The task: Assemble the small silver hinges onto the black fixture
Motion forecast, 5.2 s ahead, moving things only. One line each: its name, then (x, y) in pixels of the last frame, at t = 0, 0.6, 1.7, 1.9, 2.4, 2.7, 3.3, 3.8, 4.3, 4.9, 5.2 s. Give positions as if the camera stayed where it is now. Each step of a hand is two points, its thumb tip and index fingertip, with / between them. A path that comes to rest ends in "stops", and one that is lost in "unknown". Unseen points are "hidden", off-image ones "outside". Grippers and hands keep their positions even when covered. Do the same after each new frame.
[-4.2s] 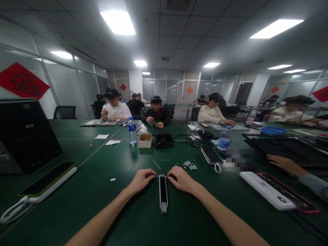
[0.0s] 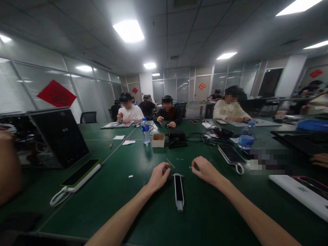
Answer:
small silver hinge: (193, 166) (180, 172) (182, 175) hidden hidden hidden hidden hidden hidden hidden hidden
small silver hinge: hidden hidden hidden hidden hidden hidden (176, 170) (175, 170) (182, 172) (181, 175) (181, 174)
left hand: (168, 170)/(170, 167) (169, 172)/(170, 173) (173, 176)/(172, 175) (172, 177)/(173, 174) (171, 177)/(173, 173) (171, 177)/(172, 173) (174, 174)/(173, 170) (173, 173)/(175, 171) (167, 175)/(169, 174) (171, 177)/(173, 176) (171, 177)/(173, 176)
right hand: (193, 167)/(193, 169) (181, 173)/(180, 172) (184, 175)/(184, 175) (193, 166)/(192, 166) (193, 163)/(192, 162) (194, 163)/(194, 164) (178, 169)/(178, 172) (177, 171)/(176, 173) (183, 172)/(183, 173) (182, 176)/(183, 177) (182, 176)/(183, 177)

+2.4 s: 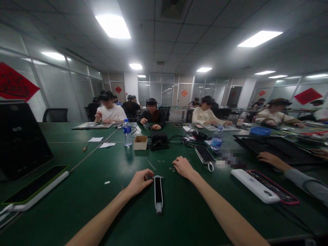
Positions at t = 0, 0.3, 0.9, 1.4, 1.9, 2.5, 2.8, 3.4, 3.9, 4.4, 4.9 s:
small silver hinge: hidden hidden (158, 172) (156, 173) (163, 174) (162, 177) (162, 177) (163, 177) (162, 177) hidden hidden
right hand: (174, 165)/(173, 164) (174, 165)/(175, 166) (160, 172)/(159, 174) (158, 174)/(157, 176) (164, 175)/(164, 175) (163, 178)/(164, 179) (163, 178)/(164, 179) (163, 179)/(164, 179) (163, 179)/(164, 179) (178, 166)/(175, 165) (177, 166)/(176, 166)

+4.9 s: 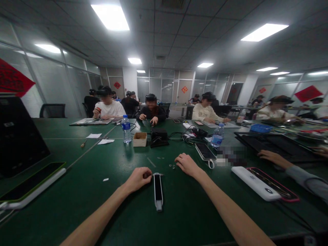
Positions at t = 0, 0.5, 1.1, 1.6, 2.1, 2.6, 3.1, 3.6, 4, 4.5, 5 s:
small silver hinge: (174, 167) (174, 167) (173, 166) (174, 167) (170, 166) (165, 169) (161, 172) (159, 174) (154, 171) (151, 174) (152, 175)
left hand: (151, 177)/(152, 177) (152, 175)/(152, 177) (153, 176)/(152, 177) (153, 176)/(153, 175) (152, 178)/(153, 176) (152, 178)/(154, 176) (151, 178)/(155, 173) (156, 175)/(158, 173) (152, 174)/(155, 171) (149, 176)/(153, 175) (151, 177)/(152, 175)
right hand: (177, 163)/(175, 163) (180, 162)/(178, 162) (174, 166)/(173, 166) (175, 167)/(175, 167) (173, 170)/(173, 170) (168, 172)/(166, 174) (163, 173)/(161, 173) (162, 175)/(160, 174) (163, 172)/(163, 172) (166, 176)/(166, 178) (165, 176)/(166, 177)

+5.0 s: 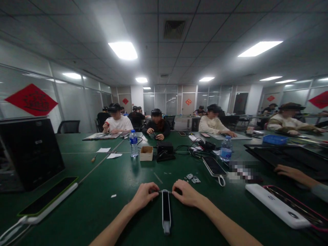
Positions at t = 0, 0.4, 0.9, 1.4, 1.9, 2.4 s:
left hand: (158, 194)/(159, 192) (159, 193)/(160, 191) (159, 193)/(160, 192) (160, 193)/(159, 196) (164, 191)/(161, 195) (162, 187)/(161, 192)

